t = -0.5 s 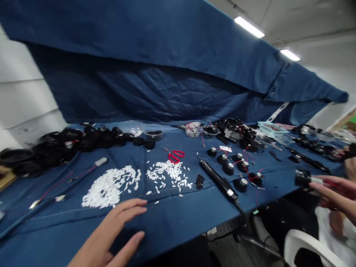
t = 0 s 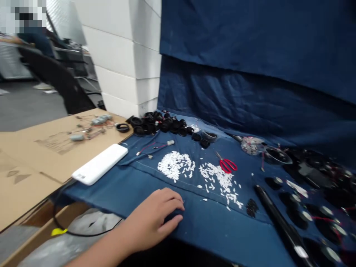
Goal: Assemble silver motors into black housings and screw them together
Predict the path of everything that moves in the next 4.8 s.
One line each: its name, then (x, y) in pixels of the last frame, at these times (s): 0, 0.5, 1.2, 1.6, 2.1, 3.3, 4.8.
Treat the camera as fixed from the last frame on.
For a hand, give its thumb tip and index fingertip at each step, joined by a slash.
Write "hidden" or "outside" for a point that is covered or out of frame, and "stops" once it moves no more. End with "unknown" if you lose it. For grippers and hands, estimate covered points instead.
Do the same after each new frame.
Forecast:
silver motor with wires: (170, 142) (170, 142) (170, 142) (171, 140) (197, 184) (226, 164) (224, 168)
left hand: (179, 217)/(185, 213) (176, 178)/(176, 179) (171, 146)/(166, 144) (170, 138)/(165, 140) (190, 171)/(195, 175) (178, 160)/(178, 161) (188, 161)/(188, 162)

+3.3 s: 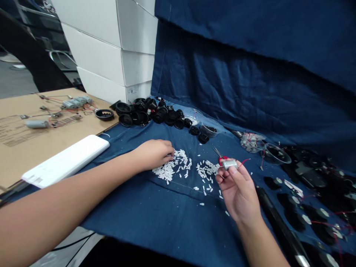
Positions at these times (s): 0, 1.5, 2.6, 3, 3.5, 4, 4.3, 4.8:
silver motor with wires: (230, 165) (226, 169) (220, 201) (226, 199) (221, 202) (220, 192) (220, 189) (229, 185)
small white plastic piece: hidden hidden (198, 186) (201, 192) (204, 200) (202, 202) hidden hidden
left hand: (172, 157)/(172, 158) (184, 159)/(184, 160) (192, 190)/(187, 189) (193, 200)/(191, 199) (197, 210)/(193, 210) (197, 215)/(194, 214) (199, 216)/(194, 216) (196, 199)/(194, 200)
right hand: (230, 167)/(228, 161) (227, 169)/(226, 156) (219, 202)/(214, 191) (225, 199)/(220, 190) (219, 204)/(217, 192) (219, 192)/(216, 186) (221, 188)/(217, 182) (229, 183)/(226, 178)

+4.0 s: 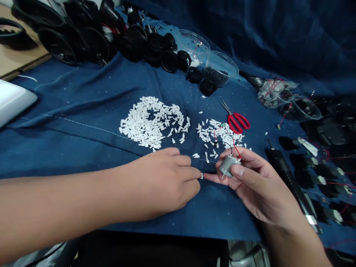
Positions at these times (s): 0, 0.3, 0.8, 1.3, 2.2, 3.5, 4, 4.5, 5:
silver motor with wires: (229, 165) (230, 161) (246, 156) (239, 160) (320, 144) (314, 139) stops
small white plastic piece: (201, 176) hidden hidden hidden hidden hidden hidden (190, 169) (194, 174)
left hand: (194, 193)/(189, 189) (197, 196)/(190, 192) (193, 176)/(189, 176) (183, 170)/(189, 171) (184, 166)/(188, 166) (167, 170)/(187, 167) (178, 167)/(192, 166) (182, 170)/(187, 172) (193, 172)/(186, 177)
right hand: (230, 168)/(224, 157) (233, 162)/(226, 152) (249, 155)/(243, 146) (241, 161)/(234, 149) (331, 144)/(319, 133) (328, 138)/(313, 129) (327, 139)/(307, 128) stops

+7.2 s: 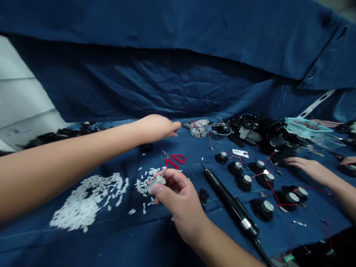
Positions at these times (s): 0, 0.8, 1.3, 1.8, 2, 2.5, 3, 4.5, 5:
silver motor with wires: (156, 185) (144, 204) (134, 223) (133, 229) (134, 229) (131, 232) (160, 208) hidden hidden
left hand: (176, 136)/(173, 133) (109, 236)/(113, 238) (109, 234)/(117, 231) outside outside (115, 264)/(121, 266) (113, 263)/outside outside outside
right hand: (148, 191)/(154, 180) (142, 204)/(147, 182) (132, 231)/(137, 213) (128, 240)/(132, 222) (130, 240)/(130, 215) (130, 238)/(134, 203) (165, 183)/(157, 184) unknown

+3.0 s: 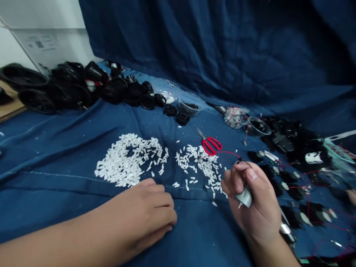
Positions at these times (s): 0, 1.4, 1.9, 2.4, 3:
left hand: (172, 226)/(169, 236) (161, 232)/(164, 235) outside unknown

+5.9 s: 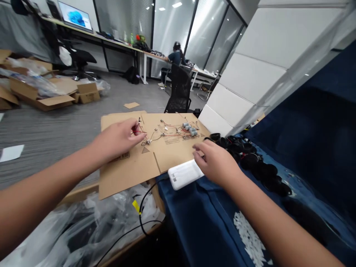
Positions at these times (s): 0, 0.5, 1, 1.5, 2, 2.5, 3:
silver motor with wires: (133, 133) (138, 136) (137, 142) (133, 155) outside outside outside
left hand: (146, 136)/(136, 135) (149, 139)/(144, 139) unknown
right hand: (196, 154)/(193, 150) (158, 141)/(155, 142) (159, 142)/(160, 145) (188, 163)/(185, 165) outside outside outside

